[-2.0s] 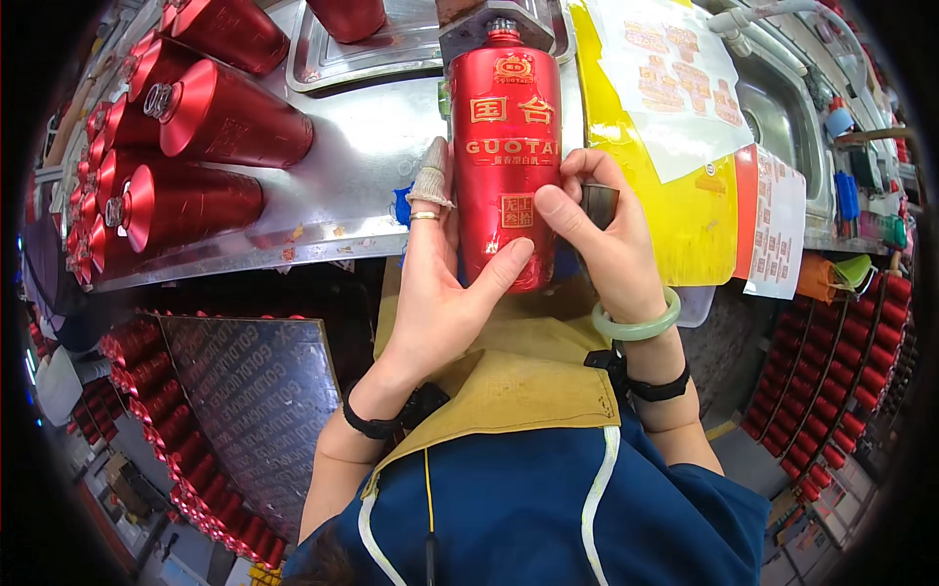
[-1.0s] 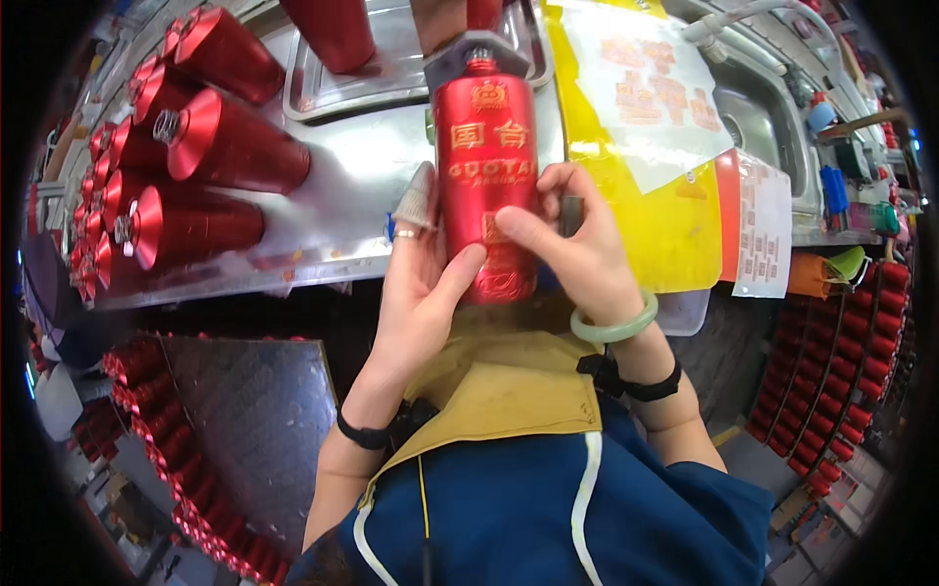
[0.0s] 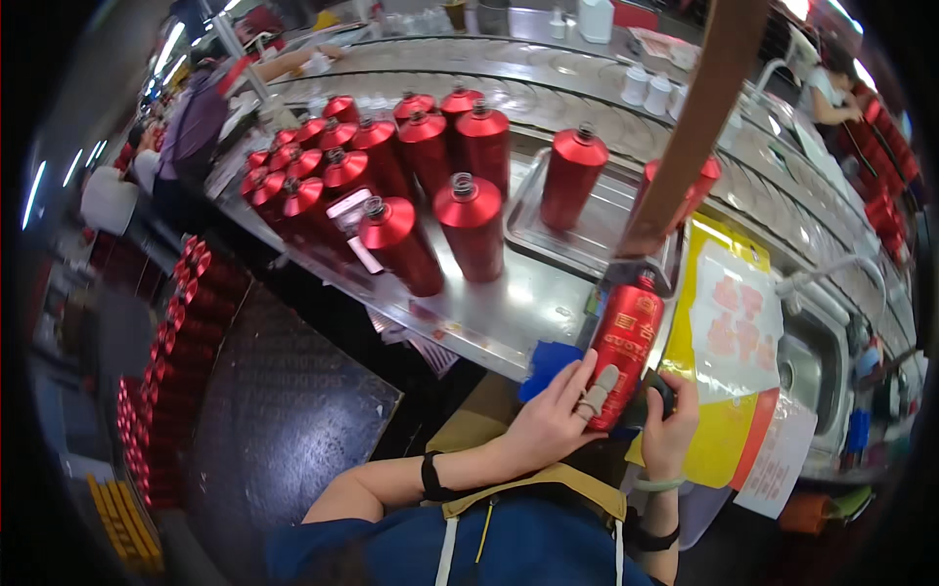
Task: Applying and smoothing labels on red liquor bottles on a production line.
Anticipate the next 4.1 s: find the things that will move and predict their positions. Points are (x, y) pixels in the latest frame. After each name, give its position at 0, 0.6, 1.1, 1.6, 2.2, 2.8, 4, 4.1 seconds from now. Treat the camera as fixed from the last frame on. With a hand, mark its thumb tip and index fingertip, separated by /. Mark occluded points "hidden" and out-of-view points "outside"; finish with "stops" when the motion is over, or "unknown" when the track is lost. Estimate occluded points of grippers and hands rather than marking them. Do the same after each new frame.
dark plastic scraper: (656, 393) (676, 370) (617, 396) (660, 385) (663, 382) (630, 366) (675, 379) (674, 380)
left hand: (597, 434)/(607, 372) (598, 424)/(604, 377) (585, 429)/(590, 370) (600, 441)/(607, 392) (595, 419)/(593, 393) (576, 422)/(574, 361) (595, 441)/(613, 368) (594, 440)/(614, 370)
right hand: (653, 390)/(662, 377) (675, 384)/(672, 370) (618, 415)/(606, 408) (665, 379)/(673, 365) (674, 372)/(682, 357) (646, 371)/(645, 343) (674, 376)/(689, 361) (674, 375)/(690, 361)

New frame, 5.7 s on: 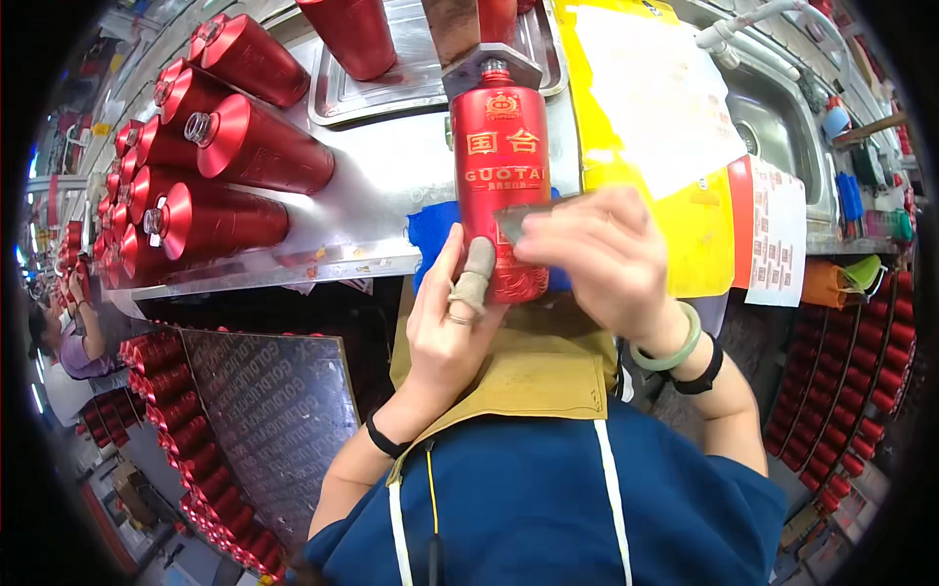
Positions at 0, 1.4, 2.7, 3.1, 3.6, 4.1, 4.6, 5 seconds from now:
dark plastic scraper: (518, 224) (599, 180) (550, 175) (559, 179) (589, 176) (589, 149) (584, 122) (590, 114)
left hand: (500, 289)/(483, 241) (373, 386)/(340, 302) (504, 252)/(461, 178) (502, 254)/(451, 181) (467, 164)/(452, 125) (502, 204)/(466, 135) (541, 256)/(500, 180) (556, 237)/(485, 172)
right hand: (561, 254)/(542, 235) (593, 161)/(599, 144) (545, 168)/(555, 143) (560, 164)/(570, 144) (558, 158)/(555, 156) (571, 135)/(571, 119) (596, 120)/(598, 87) (602, 112)/(601, 78)

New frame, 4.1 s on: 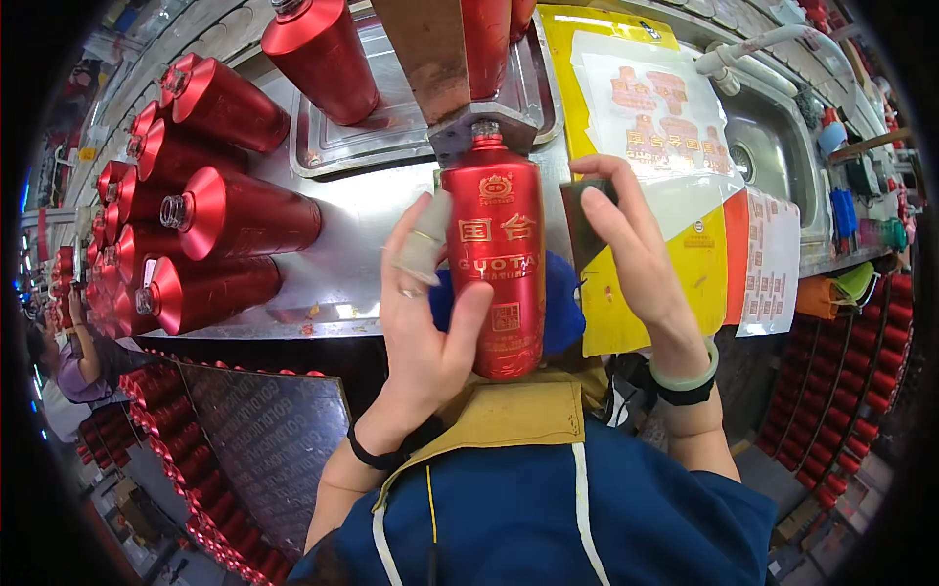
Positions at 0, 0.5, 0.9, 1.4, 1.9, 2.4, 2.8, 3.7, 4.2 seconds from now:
dark plastic scraper: (587, 217) (583, 190) (589, 182) (580, 214) (571, 246) (562, 276) (596, 229) (595, 183) (591, 261)
left hand: (497, 286)/(458, 210) (536, 328)/(494, 256) (551, 309)/(479, 245) (527, 344)/(453, 254) (372, 391)/(420, 246) (430, 408)/(425, 248) (544, 384)/(470, 268) (541, 326)/(471, 277) (532, 323)/(468, 266)
right hand: (568, 205)/(568, 179) (596, 190)/(599, 149) (602, 180)/(603, 139) (528, 196)/(506, 168) (489, 316)/(464, 316) (558, 280)/(575, 249) (601, 219)/(608, 196) (597, 171)/(594, 143) (599, 245)/(590, 219)

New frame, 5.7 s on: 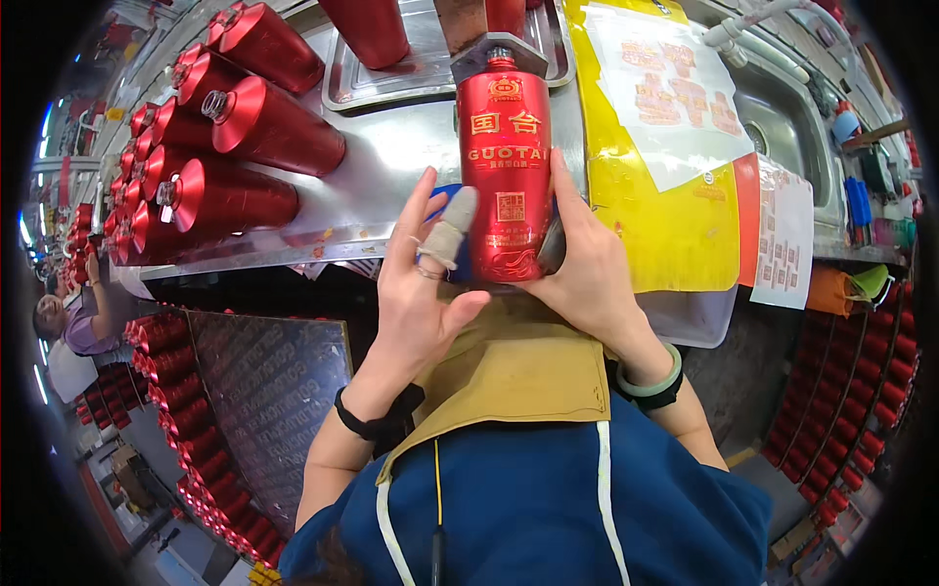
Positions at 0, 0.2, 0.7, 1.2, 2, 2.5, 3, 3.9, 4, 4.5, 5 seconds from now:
red liquor bottle: (506, 168) (504, 169) (599, 130) (547, 257) (171, 352) (170, 346) hidden hidden hidden hidden hidden
dark plastic scraper: hidden hidden hidden hidden (467, 269) (470, 288) (531, 302) (576, 187) (584, 164) (630, 6) hidden
red liquor bottle: (534, 4) (534, 4) (534, 4) (534, 4) (534, 4) (534, 4) (534, 4) outside outside (523, 145) (518, 213)
left hand: (510, 291)/(467, 201) (540, 298)/(512, 198) (471, 148)/(461, 92) (256, 295)/(230, 252) (152, 359)/(149, 355) (145, 334)/(133, 335) (242, 174)/(161, 192) (185, 253)/(147, 267) (170, 288)/(135, 293) (564, 250)/(434, 82) (521, 176)/(491, 137)
right hand: (504, 271)/(565, 150) (504, 268)/(564, 148) (606, 247)/(617, 181) (478, 319)/(451, 234) (436, 272)/(423, 239) (445, 292)/(433, 261) (481, 299)/(485, 292) outside outside (587, 11)/outside (542, 160)/(555, 121)

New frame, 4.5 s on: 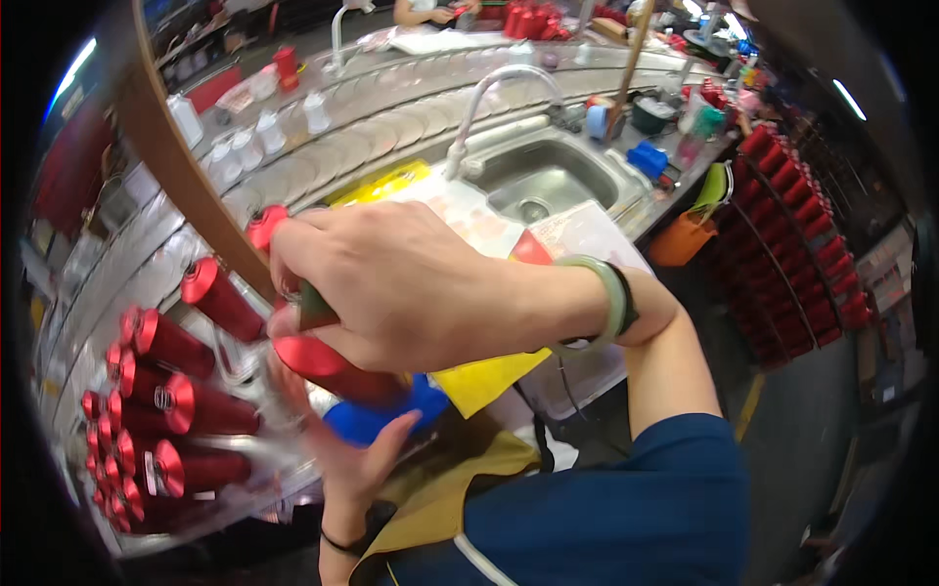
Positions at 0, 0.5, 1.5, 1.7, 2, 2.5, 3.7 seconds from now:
dark plastic scraper: (311, 305) hidden hidden (528, 200) hidden hidden (364, 312)
red liquor bottle: (340, 366) (368, 409) (350, 382) (350, 383) (351, 381) (351, 378) (339, 375)
gold lettered decal label: hidden (486, 224) (486, 224) (486, 224) (490, 220) (504, 202) (331, 355)
left hand: (386, 409)/(278, 361) (359, 380)/(337, 362) (366, 399)/(311, 367) (363, 400)/(310, 368) (366, 396)/(317, 365) (373, 389)/(318, 358) (352, 368)/(323, 345)
right hand: (298, 323)/(313, 277) (365, 363)/(368, 328) (521, 190)/(518, 194) (501, 192)/(499, 197) (484, 220)/(497, 214) (519, 191)/(524, 186) (336, 329)/(337, 326)

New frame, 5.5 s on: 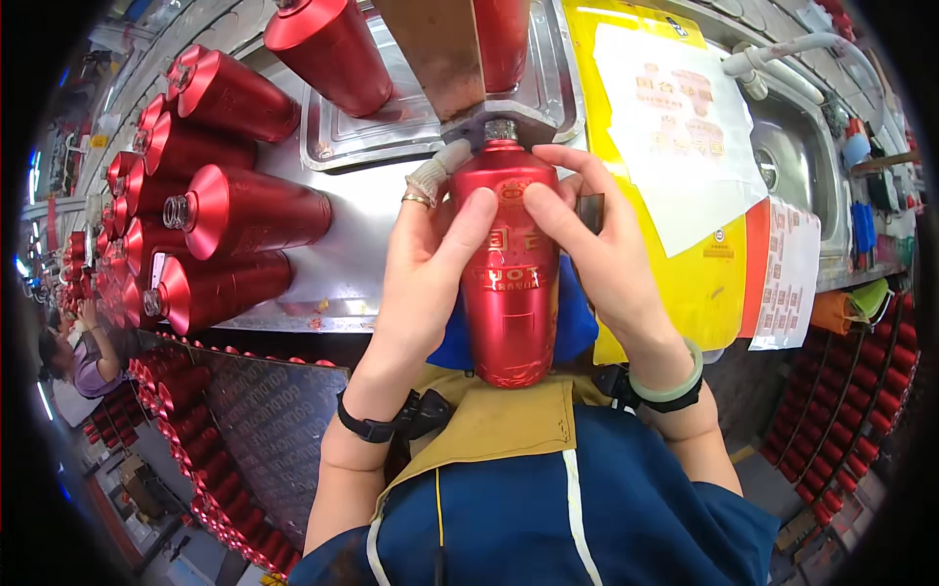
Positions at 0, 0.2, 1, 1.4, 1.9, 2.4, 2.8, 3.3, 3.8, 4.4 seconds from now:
dark plastic scraper: (588, 214) (591, 212) (581, 207) (582, 207) (588, 198) (596, 196) (595, 211) (595, 206) (592, 176) (571, 214)
left hand: (482, 194)/(467, 148) (491, 192)/(473, 146) (471, 187)/(471, 144) (468, 189)/(475, 145) (482, 204)/(465, 150) (503, 221)/(467, 149) (483, 208)/(466, 141) (479, 209)/(469, 143) (491, 200)/(476, 136) (524, 229)/(478, 137)
right hand: (533, 191)/(530, 160) (530, 190)/(535, 159) (504, 196)/(534, 160) (506, 195)/(533, 160) (586, 182)/(575, 152) (576, 188)/(582, 170) (577, 198)/(582, 184) (572, 191)/(579, 177) (548, 191)/(539, 164) (545, 200)/(532, 184)

